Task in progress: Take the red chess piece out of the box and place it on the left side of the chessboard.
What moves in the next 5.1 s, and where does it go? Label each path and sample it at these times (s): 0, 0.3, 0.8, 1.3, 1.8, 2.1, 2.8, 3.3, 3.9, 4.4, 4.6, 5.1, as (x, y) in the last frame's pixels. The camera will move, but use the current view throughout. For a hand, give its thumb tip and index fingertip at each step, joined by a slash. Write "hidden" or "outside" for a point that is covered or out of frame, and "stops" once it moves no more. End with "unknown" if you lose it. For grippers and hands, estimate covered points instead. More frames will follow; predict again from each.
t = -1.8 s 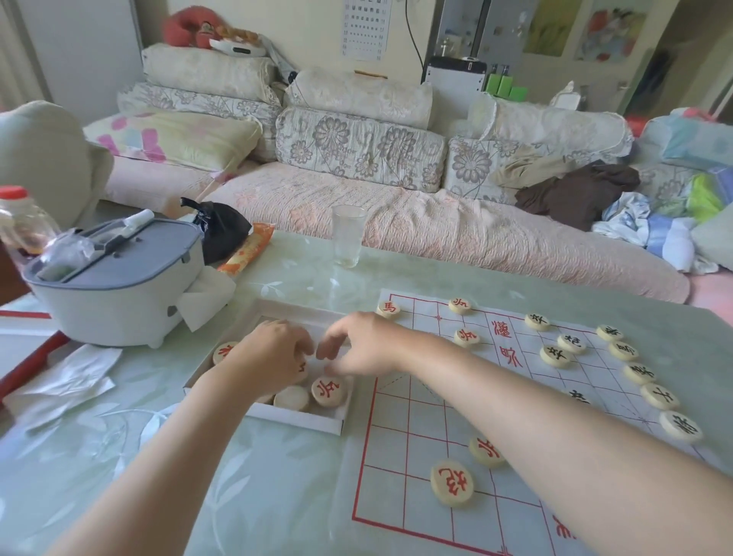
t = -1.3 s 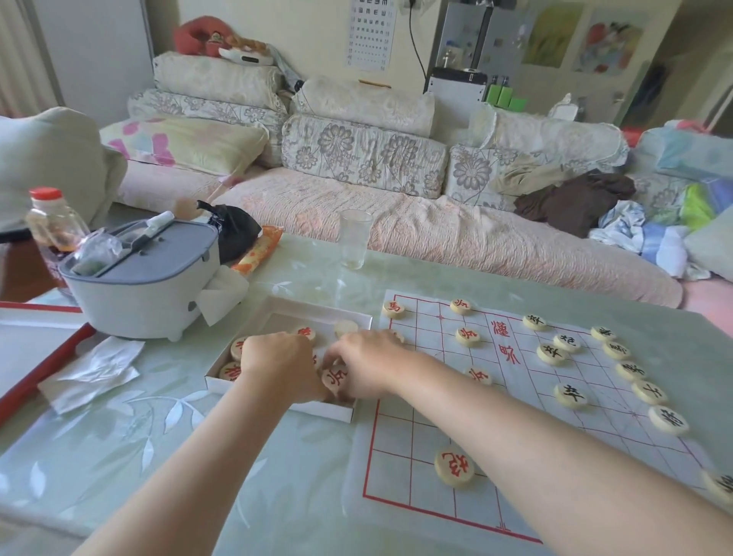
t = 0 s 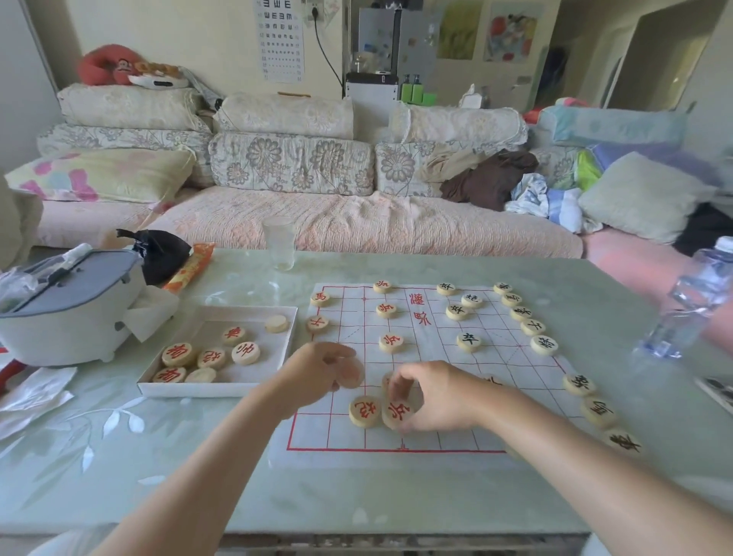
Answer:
red soldier chess piece: (399, 413) (401, 446) (403, 446) (403, 446) (403, 446) (403, 446) (403, 446) (403, 446) (403, 446) (403, 446) (403, 446) hidden
red horse chess piece: (349, 371) (358, 381) (336, 385) (302, 407) stops
red general chess piece: (245, 352) (245, 352) (245, 352) (245, 352) (245, 352) (242, 353) (289, 315) (313, 338) hidden hidden hidden (313, 340)
red chariot chess piece: (170, 376) (170, 376) (170, 376) (170, 376) hidden hidden hidden (225, 369) (214, 350) (250, 325) (273, 318) (331, 281)
red cannon chess piece: (212, 359) (212, 359) (212, 359) (212, 359) (212, 359) (212, 359) (212, 359) (212, 359) (212, 359) (212, 359) (224, 353) (254, 339)
left hand: (330, 369)/(356, 357) (348, 373)/(362, 367) (334, 379)/(332, 380) (263, 407)/(269, 371) (222, 361)/(238, 349) (197, 368)/(197, 364) (209, 368)/(211, 363) (212, 353)/(235, 355) (231, 321)/(230, 317) (187, 339)/(211, 326) (220, 343)/(224, 334) (251, 341)/(252, 327)
right hand: (396, 429)/(391, 400) (405, 463)/(399, 436) (333, 408)/(335, 384) (292, 417)/(302, 400) (278, 362)/(276, 363) (246, 347)/(238, 338) (279, 320)/(285, 311) (303, 338)/(312, 332) (241, 346)/(245, 320) (246, 336)/(250, 317) (274, 329)/(275, 310) (326, 287)/(332, 278)

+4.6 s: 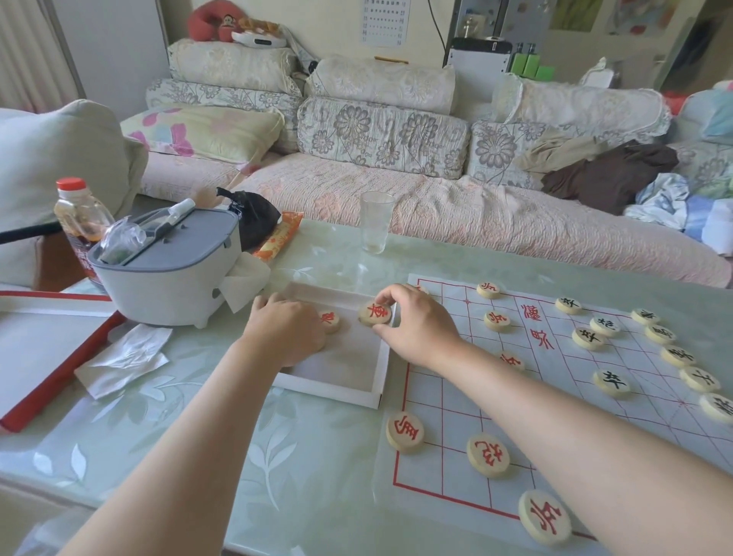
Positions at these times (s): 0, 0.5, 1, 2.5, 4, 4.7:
red chariot chess piece: (376, 313) (437, 276) (416, 278) stops
red cannon chess piece: (319, 340) (350, 333) (352, 311) (471, 296) stops
red chariot chess piece: (329, 321) hidden hidden (348, 326) (345, 334) (345, 337)
left hand: (316, 332)/(319, 321) (347, 333)/(348, 317) (348, 297)/(350, 298) (335, 326)/(345, 302) (348, 339)/(338, 323) (348, 350)/(339, 319)
right hand: (376, 327)/(379, 304) (430, 283)/(438, 273) (412, 275)/(420, 276) (465, 294)/(472, 293) (362, 301)/(356, 303) (355, 323)/(356, 306)

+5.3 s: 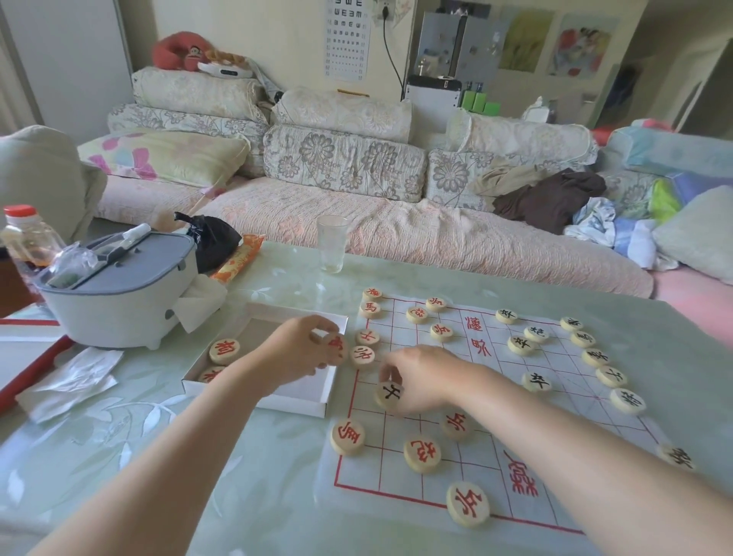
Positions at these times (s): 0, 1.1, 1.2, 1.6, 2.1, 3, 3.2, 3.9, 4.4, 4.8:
red chariot chess piece: (334, 344) (347, 474) (344, 475) stops
black advisor chess piece: (391, 393) (398, 419) (398, 419) (391, 413) (408, 394) (672, 423) (668, 420) (659, 427) (651, 427) (651, 427)
left hand: (332, 352)/(339, 336) (320, 443)/(344, 439) (319, 446)/(341, 439) (352, 467)/(357, 434) (367, 434)/(376, 412) (623, 438)/(609, 415) (616, 439)/(602, 421) (650, 445)/(646, 418) (491, 386)/(491, 372) (312, 355)/(316, 347)
right hand: (392, 403)/(381, 381) (327, 513)/(352, 468) (320, 512)/(353, 473) (381, 414)/(378, 403) (400, 397)/(399, 388) (656, 426)/(668, 426) (654, 420)/(666, 421) (693, 432)/(663, 425) (530, 395)/(514, 393) (354, 370)/(339, 367)

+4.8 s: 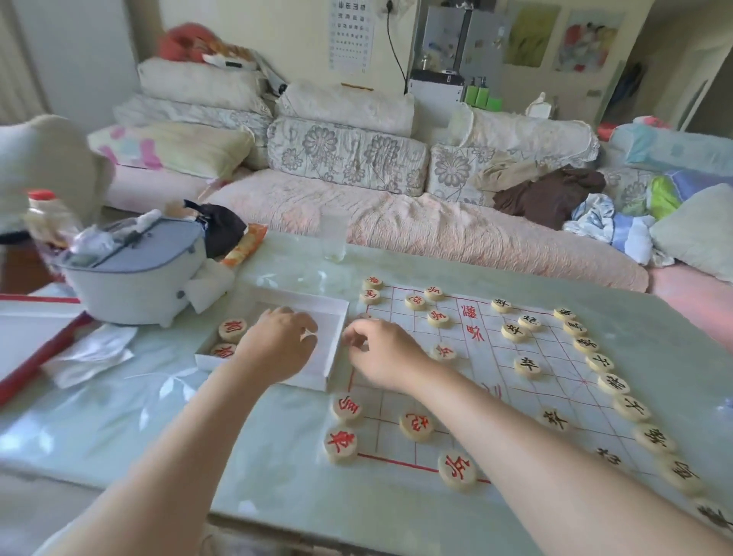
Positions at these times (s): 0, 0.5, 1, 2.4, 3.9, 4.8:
red elephant chess piece: (233, 329) (235, 327) (271, 322) (349, 300) (367, 304) (367, 304)
red elephant chess piece: (223, 350) (223, 350) (223, 350) (308, 317) (349, 378) (349, 378)
red advisor chess piece: hidden hidden (237, 328) (237, 328) (237, 328) (333, 322)
left hand: (313, 332)/(317, 326) (210, 338)/(212, 329) (232, 342)/(214, 333) (308, 305)/(300, 307) (254, 329)/(262, 315) (332, 309)/(335, 313)
right hand: (353, 346)/(339, 344) (232, 335)/(226, 321) (260, 329)/(263, 310) (333, 301)/(326, 297) (334, 330)/(328, 334) (325, 330)/(329, 297)

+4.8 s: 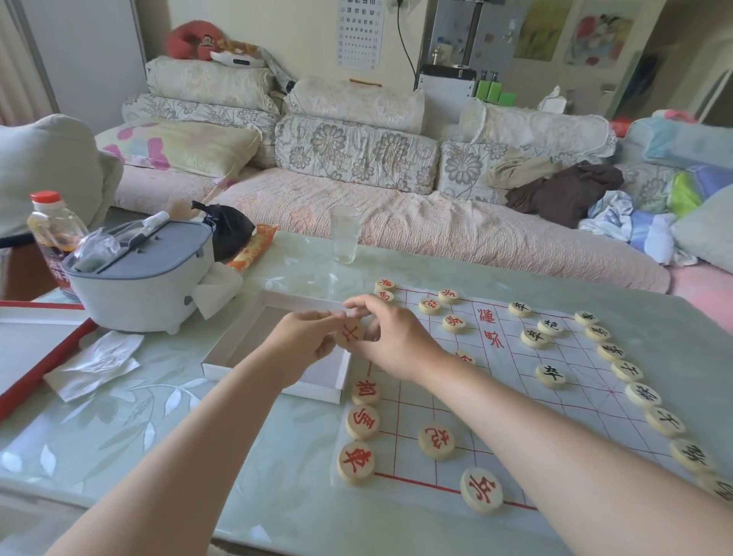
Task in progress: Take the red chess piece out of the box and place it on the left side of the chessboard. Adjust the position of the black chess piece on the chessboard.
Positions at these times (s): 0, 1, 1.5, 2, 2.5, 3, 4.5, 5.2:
red advisor chess piece: (349, 331) (378, 361) (372, 364) stops
left hand: (348, 318)/(351, 321) (352, 360)/(351, 335) (356, 345)/(362, 327) (441, 392)/(449, 381) (456, 419)/(464, 402) (470, 415)/(470, 392) (452, 447)/(454, 432) (427, 440)/(433, 406)
right hand: (341, 341)/(345, 305) (369, 371)/(383, 357) (385, 358)/(371, 359) (488, 388)/(464, 375) (469, 423)/(462, 382) (468, 423)/(462, 389) (482, 467)/(473, 428) (442, 437)/(421, 387)

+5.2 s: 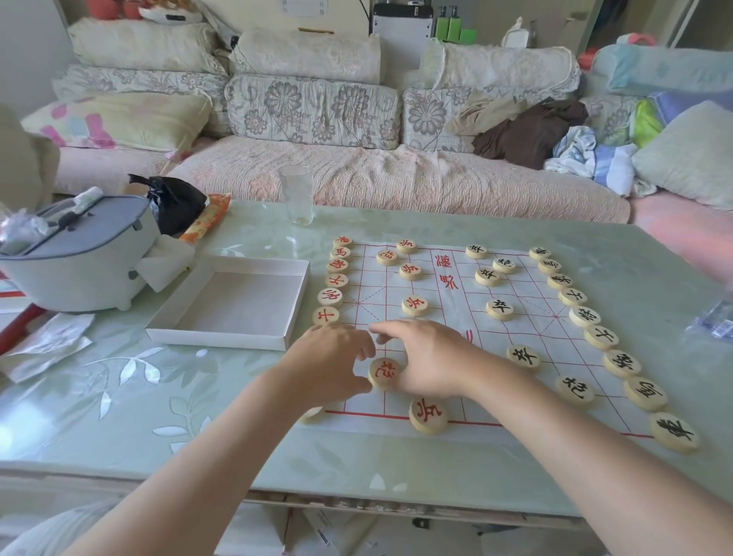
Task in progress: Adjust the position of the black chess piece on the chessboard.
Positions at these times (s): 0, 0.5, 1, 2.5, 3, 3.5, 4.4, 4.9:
left hand: (372, 376)/(378, 346) (385, 381)/(384, 351) (314, 373)/(321, 359) (297, 374)/(304, 362) (292, 339)/(303, 330) (304, 329)/(316, 319) (298, 302)/(311, 286) (302, 310)/(315, 305)
right hand: (385, 372)/(366, 330) (372, 373)/(383, 369) (346, 387)/(341, 366) (320, 371)/(308, 360) (334, 337)/(323, 322) (324, 345)/(319, 329) (338, 322)/(327, 305) (325, 322)/(324, 309)

